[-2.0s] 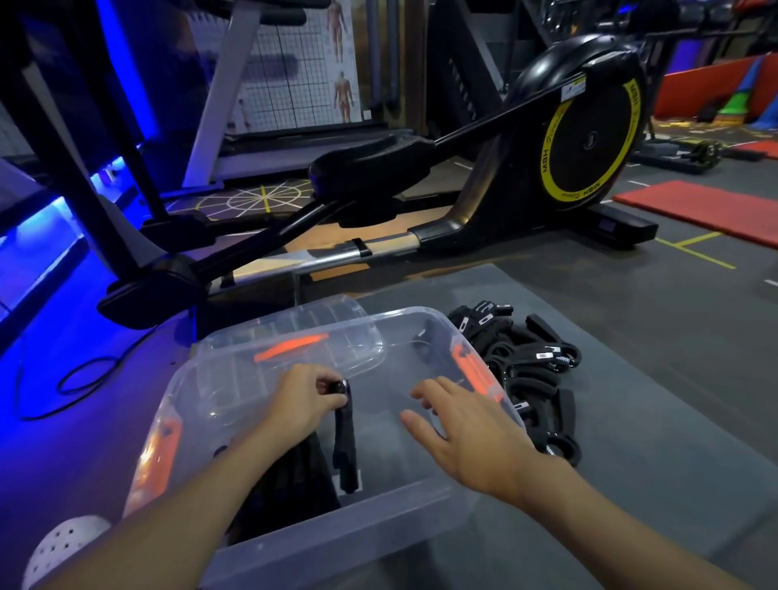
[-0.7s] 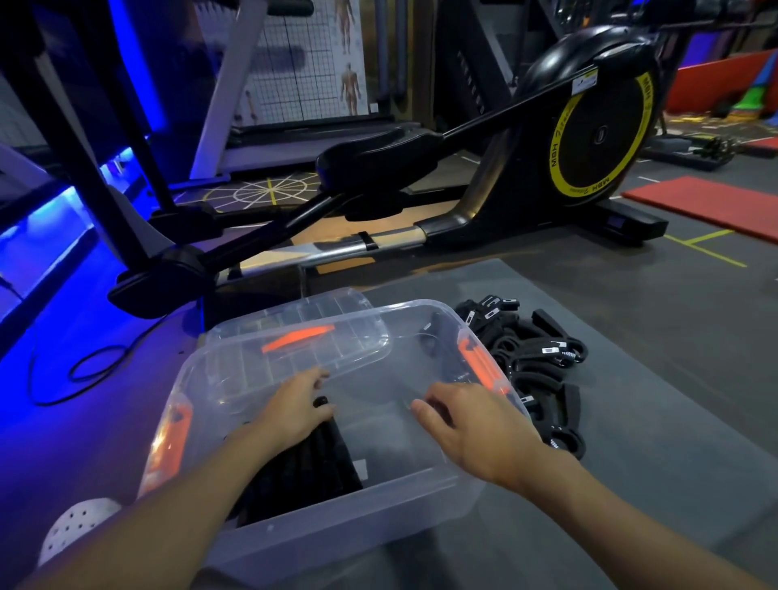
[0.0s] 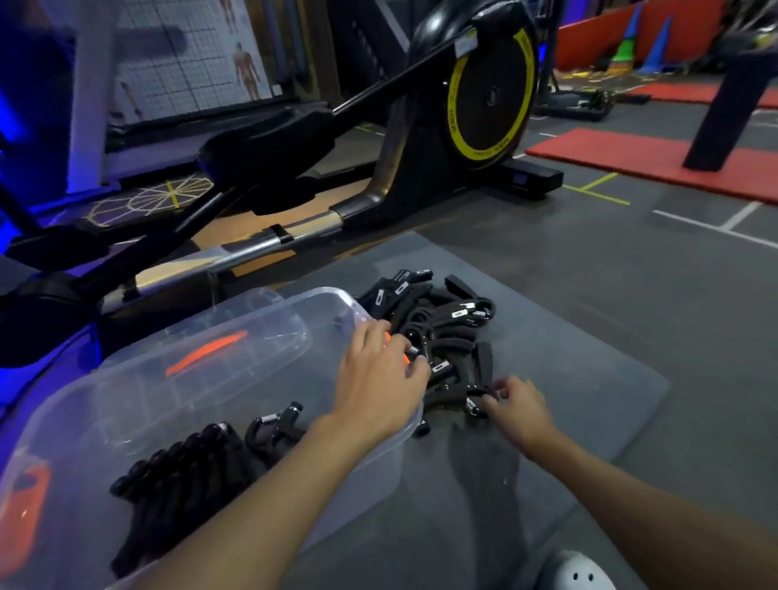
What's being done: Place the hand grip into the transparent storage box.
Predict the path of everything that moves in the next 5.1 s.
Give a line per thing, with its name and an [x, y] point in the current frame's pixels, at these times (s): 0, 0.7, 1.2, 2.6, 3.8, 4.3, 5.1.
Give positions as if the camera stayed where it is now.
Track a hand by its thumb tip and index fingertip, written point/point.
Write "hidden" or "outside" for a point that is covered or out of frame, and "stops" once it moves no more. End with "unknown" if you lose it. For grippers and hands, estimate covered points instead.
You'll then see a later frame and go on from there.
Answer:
black hand grip: [275, 440] [281, 447] [289, 452] [239, 464] [277, 439] stops
black hand grip: [479, 383] [464, 361] [464, 361] [464, 361] [464, 361] [480, 382] [513, 376]
left hand: [418, 351]/[409, 343] [294, 393]/[287, 384] [302, 422]/[292, 407] [235, 436]/[234, 426] [353, 346]/[359, 332] [417, 345]/[416, 339] [410, 349]/[418, 354]
right hand: [479, 399]/[489, 394] [340, 346]/[345, 318] [336, 359]/[346, 320] [340, 363]/[348, 328] [429, 320]/[424, 320] [466, 406]/[484, 385] [496, 418]/[503, 387]

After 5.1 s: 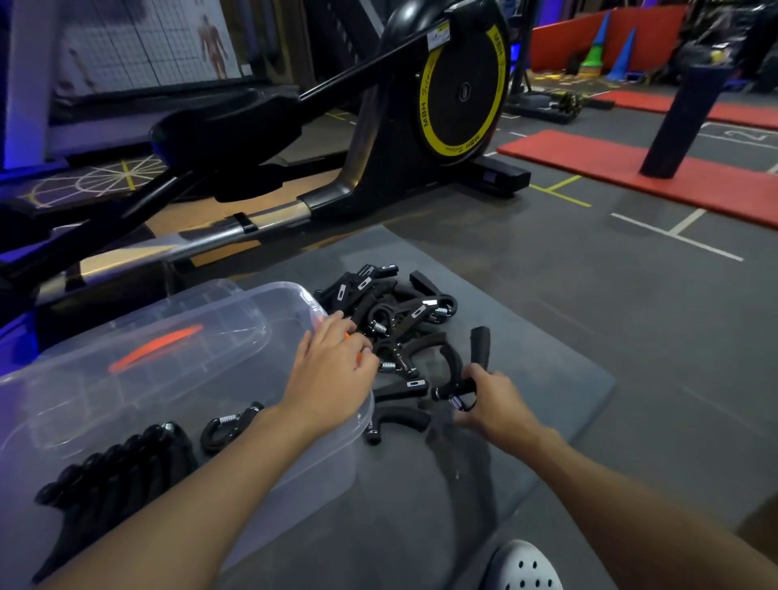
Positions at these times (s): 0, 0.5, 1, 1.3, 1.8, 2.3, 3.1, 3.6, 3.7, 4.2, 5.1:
black hand grip: [233, 432] [233, 432] [233, 432] [233, 432] [233, 432] [246, 447] [208, 453] [197, 457] stops
black hand grip: [468, 375] [377, 300] [119, 340] [67, 379] [168, 376] [232, 366] [233, 377] [235, 380] [236, 380] [239, 380] [249, 381]
left hand: [364, 348]/[374, 353] [347, 325]/[360, 282] [238, 323]/[240, 288] [208, 307]/[202, 295] [228, 343]/[224, 338] [262, 403]/[252, 391] [210, 416]/[205, 397] [189, 425]/[188, 404] [183, 427]/[183, 404] [180, 430]/[172, 424] [197, 418]/[198, 411]
right hand: [450, 416]/[459, 385] [392, 329]/[403, 298] [283, 277]/[291, 280] [202, 398]/[221, 293] [245, 419]/[225, 317] [278, 428]/[265, 327] [276, 429]/[268, 333] stops

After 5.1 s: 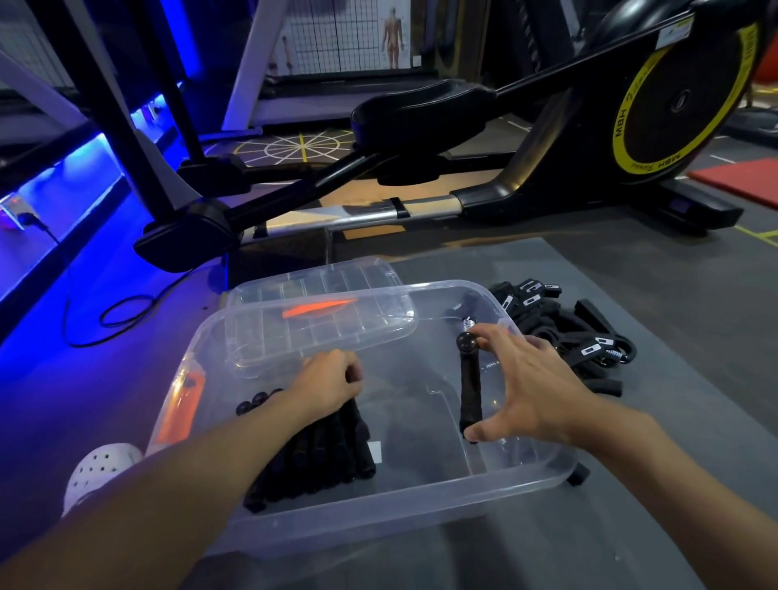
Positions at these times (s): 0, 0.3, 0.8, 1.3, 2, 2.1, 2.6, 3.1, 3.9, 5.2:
black hand grip: [356, 426] [351, 426] [353, 427] [358, 442] [358, 442] [358, 442] [358, 442] [358, 442] hidden hidden
black hand grip: [469, 386] [469, 385] [469, 386] [469, 384] [413, 408] [389, 412] [369, 425] [369, 426] [380, 444] [380, 444]
left hand: [358, 386]/[361, 380] [345, 396]/[342, 388] [346, 395]/[340, 389] [409, 371]/[403, 343] [409, 377]/[407, 368] [389, 381]/[384, 374] [361, 391]/[357, 384] [359, 389]/[355, 384] [527, 322]/[534, 323] [573, 362]/[575, 374]
right hand: [464, 438]/[465, 331] [464, 436]/[466, 330] [463, 436]/[465, 330] [462, 435]/[467, 328] [454, 427]/[462, 315] [454, 425]/[462, 314] [457, 420]/[463, 316] [454, 418]/[463, 314] [578, 337]/[567, 335] [583, 512]/[596, 447]

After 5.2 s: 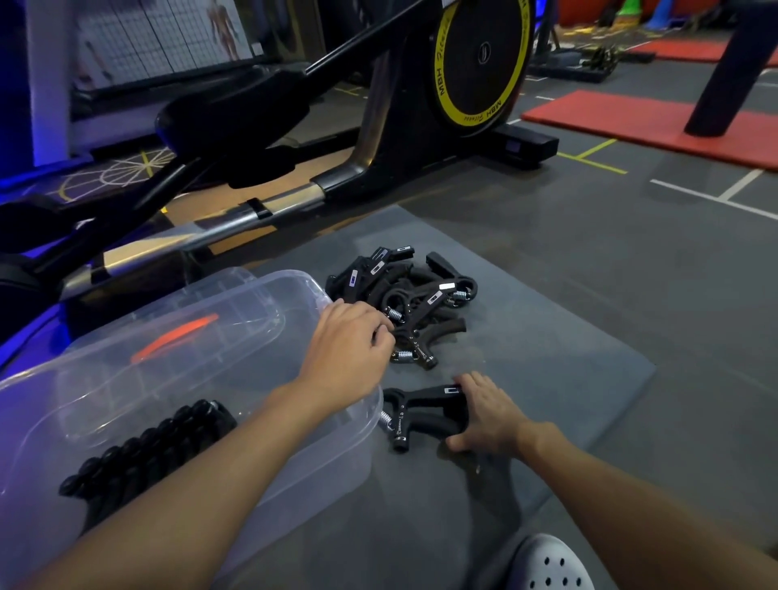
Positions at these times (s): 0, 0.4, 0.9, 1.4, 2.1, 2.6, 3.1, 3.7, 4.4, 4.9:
black hand grip: [422, 414] [434, 319] [173, 270] [213, 416] [232, 435] [231, 451] hidden hidden hidden hidden
black hand grip: [425, 338] [425, 338] [425, 338] [425, 338] [425, 338] [425, 338] [414, 336] [428, 357] [405, 278] [201, 323]
left hand: [380, 320]/[393, 329] [372, 325]/[383, 302] [206, 271]/[176, 250] [219, 386]/[209, 380] [228, 406]/[221, 403] [279, 304]/[285, 291] [359, 305]/[346, 276] [351, 306]/[354, 287] [363, 304]/[358, 281] [205, 294]/[189, 273]
right hand: [445, 444]/[452, 382] [448, 354]/[475, 320] [246, 320]/[275, 300] [254, 367]/[275, 332] [255, 366]/[281, 366] [328, 296]/[321, 317] [426, 316]/[428, 286] [450, 370]/[435, 326] [415, 303]/[428, 286] [299, 284]/[309, 319]

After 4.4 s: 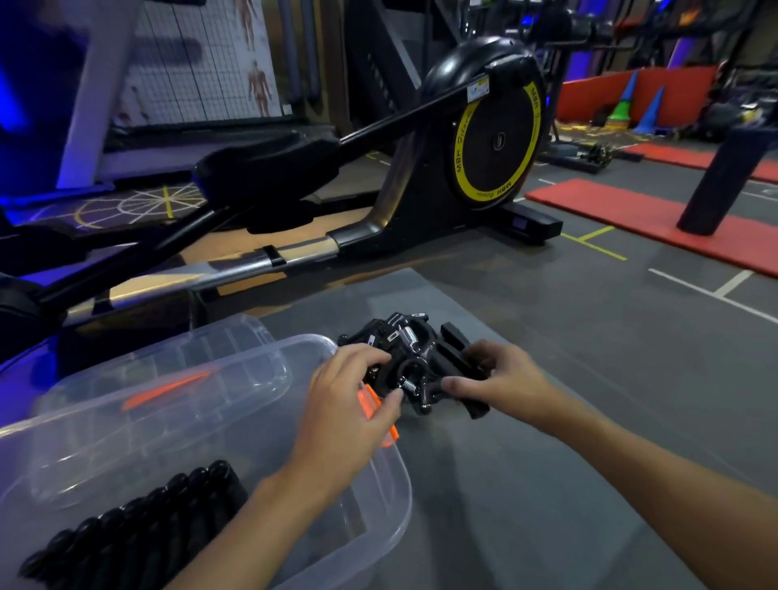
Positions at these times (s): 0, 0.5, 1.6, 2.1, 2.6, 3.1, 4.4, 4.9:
black hand grip: [440, 362] [260, 410] [253, 498] [253, 515] stops
black hand grip: [419, 383] hidden hidden hidden [427, 380] [426, 380] [278, 426] [280, 473]
left hand: [401, 389]/[395, 363] [247, 369]/[235, 346] [247, 467]/[239, 463] [273, 430]/[269, 412] [389, 392]/[374, 362] [383, 392]/[374, 361] [258, 380]/[249, 358] [274, 438]/[266, 433]
right hand: [445, 387]/[458, 370] [340, 364]/[343, 400] [301, 443]/[317, 395] [320, 408]/[323, 388] [434, 390]/[445, 354] [442, 398]/[438, 353] [331, 368]/[323, 393] [315, 432]/[326, 368]

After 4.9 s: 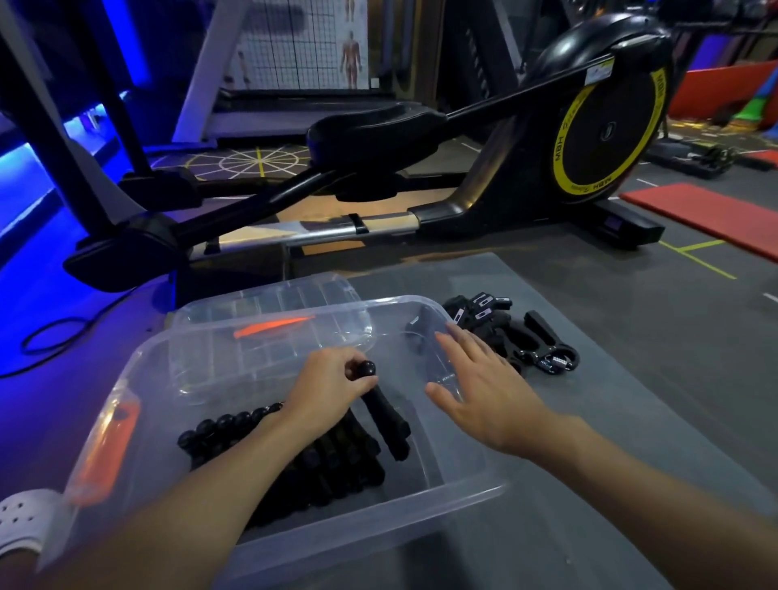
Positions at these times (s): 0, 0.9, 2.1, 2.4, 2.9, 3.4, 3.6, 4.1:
black hand grip: [384, 411] [372, 429] hidden hidden hidden hidden hidden [377, 427]
black hand grip: [477, 322] [477, 322] [472, 327] [470, 325] [496, 321] [498, 279] [462, 287] [401, 380]
left hand: [378, 381]/[374, 374] [362, 396]/[355, 392] [477, 335]/[446, 293] [475, 333]/[446, 292] [477, 331]/[448, 292] [484, 302]/[477, 274] [440, 295]/[431, 268] [385, 356]/[381, 346]
right hand: [427, 380]/[438, 325] [428, 385]/[437, 327] [486, 355]/[456, 306] [485, 346]/[453, 309] [518, 339]/[527, 297] [501, 312]/[525, 288] [473, 305]/[479, 317] [438, 362]/[442, 328]

